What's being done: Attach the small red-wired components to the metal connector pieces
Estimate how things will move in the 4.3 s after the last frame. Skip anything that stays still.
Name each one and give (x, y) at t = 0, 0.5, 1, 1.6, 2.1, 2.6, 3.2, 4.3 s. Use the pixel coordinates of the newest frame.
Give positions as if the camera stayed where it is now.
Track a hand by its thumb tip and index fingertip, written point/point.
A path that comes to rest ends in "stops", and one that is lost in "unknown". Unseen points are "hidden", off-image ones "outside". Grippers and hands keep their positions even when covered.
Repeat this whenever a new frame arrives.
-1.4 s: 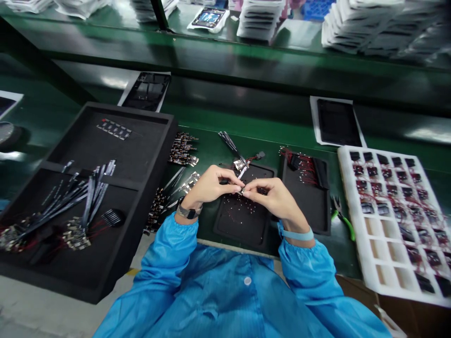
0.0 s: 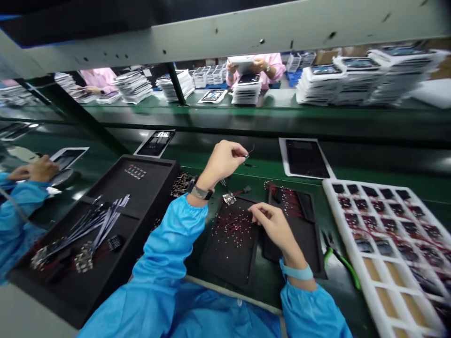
metal connector board with black ribbon cable: (247, 154) (266, 160) (279, 164) stops
metal connector board with black ribbon cable: hidden hidden hidden hidden (181, 216) (180, 215) (189, 219) (188, 179)
right hand: (251, 208)/(250, 214) (258, 207)/(262, 214) (260, 201)/(260, 206) (245, 208)/(245, 207) (249, 211)/(250, 210) (275, 212)/(275, 213) (371, 260)/(392, 256) (218, 219)/(218, 217)

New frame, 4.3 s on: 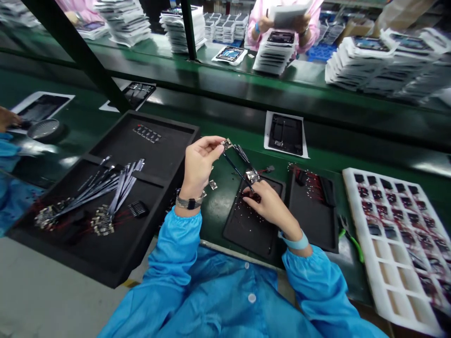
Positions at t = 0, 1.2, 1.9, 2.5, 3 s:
metal connector board with black ribbon cable: (229, 150) (253, 161) (259, 176) (261, 194) (260, 194)
small red-wired component: hidden (257, 184) (266, 188) (263, 196) (261, 196)
left hand: (226, 147)/(225, 141) (248, 164)/(241, 159) (259, 175)/(258, 164) (262, 193)/(263, 191) (261, 192)/(262, 192)
right hand: (246, 196)/(245, 195) (262, 186)/(261, 185) (269, 188)/(269, 190) (264, 197)/(263, 200) (262, 197)/(262, 201)

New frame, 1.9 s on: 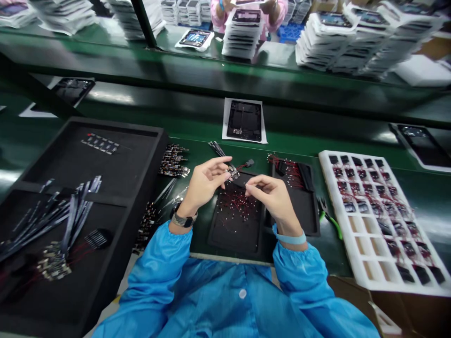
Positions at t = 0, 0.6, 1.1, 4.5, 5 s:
metal connector board with black ribbon cable: (234, 176) (239, 194) (238, 194) (222, 166) (233, 170)
small red-wired component: (243, 187) (241, 196) (240, 196) hidden hidden
left hand: (234, 175)/(232, 162) (239, 192)/(241, 190) (238, 192)/(240, 191) (219, 162)/(215, 158) (230, 169)/(227, 166)
right hand: (245, 187)/(247, 188) (242, 197)/(242, 199) (241, 197)/(242, 201) unknown

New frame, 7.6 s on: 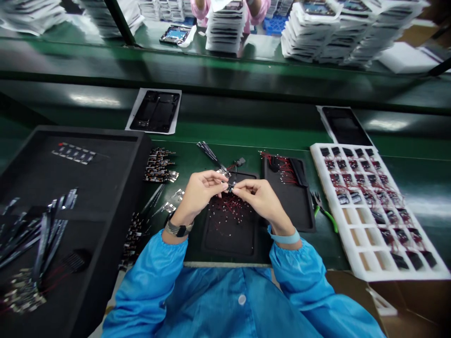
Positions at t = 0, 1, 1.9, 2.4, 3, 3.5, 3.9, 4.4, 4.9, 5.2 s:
metal connector board with black ribbon cable: (230, 185) (230, 174) (327, 138) (310, 131) stops
metal connector board with black ribbon cable: hidden hidden hidden hidden hidden (178, 189) (165, 172) (179, 159) (163, 217) (167, 180)
left hand: (231, 187)/(228, 182) (235, 175)/(231, 172) (352, 132)/(341, 133) (269, 110)/(266, 111) (173, 199)/(173, 194) (182, 190)/(184, 186) (168, 174)/(172, 174) (185, 163)/(179, 148) (154, 216)/(157, 206) (153, 198)/(139, 195)
right hand: (232, 191)/(232, 195) (254, 183)/(249, 176) (287, 170)/(280, 175) (315, 166)/(310, 163) (276, 164)/(277, 165) (273, 164)/(273, 170) (260, 174)/(259, 171) (240, 181)/(235, 181) (233, 190)/(231, 192) (230, 193)/(227, 195)

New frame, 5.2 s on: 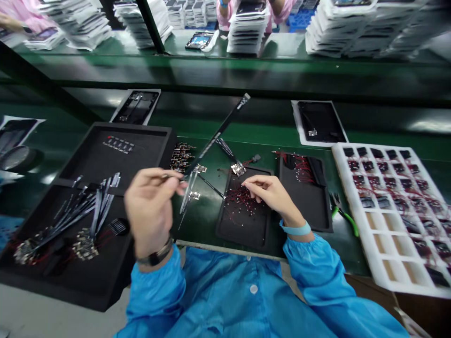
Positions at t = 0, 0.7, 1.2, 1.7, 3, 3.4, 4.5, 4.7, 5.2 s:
metal connector board with black ribbon cable: (194, 165) (248, 177) (249, 180) (248, 181) (249, 184) (248, 185) (200, 174) (203, 173) (206, 170)
left hand: (183, 178)/(172, 175) (246, 179)/(237, 177) (249, 181)/(239, 180) (249, 183)/(240, 181) (248, 186)/(237, 183) (248, 186)/(236, 183) (189, 170)/(188, 171) (193, 170)/(192, 170) (201, 165)/(199, 165)
right hand: (244, 185)/(242, 187) (249, 184)/(245, 187) (250, 185)/(248, 191) (250, 187)/(248, 192) (247, 190)/(248, 193) (246, 190)/(246, 194) (232, 190)/(233, 192) (233, 188)/(233, 190) (236, 184)/(236, 185)

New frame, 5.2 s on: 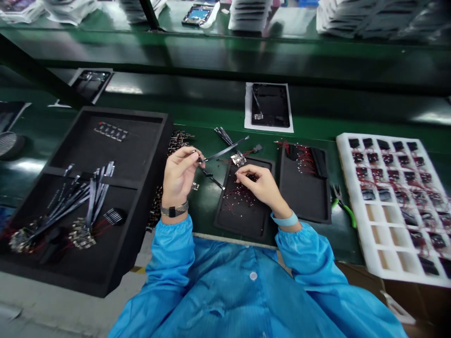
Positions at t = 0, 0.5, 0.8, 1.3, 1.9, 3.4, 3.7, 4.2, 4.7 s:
metal connector board with black ribbon cable: (206, 160) (210, 160) (216, 165) (239, 185) (240, 189) (237, 175) (222, 161) (246, 147) (243, 154)
small red-wired component: (237, 176) (240, 180) (244, 176) (241, 187) (241, 191) hidden hidden hidden hidden
left hand: (200, 155)/(198, 154) (207, 153)/(206, 148) (218, 163)/(216, 158) (239, 185)/(240, 182) (240, 189)/(239, 187) (237, 180)/(236, 173) (226, 161)/(228, 144) (244, 145)/(236, 139) (239, 156)/(235, 153)
right hand: (237, 175)/(237, 176) (244, 173)/(245, 177) (246, 173)/(246, 176) (240, 187)/(243, 191) (240, 193)/(242, 195) (265, 166)/(264, 168) (260, 176)/(257, 173) (260, 172)/(253, 158) (262, 152)/(261, 150)

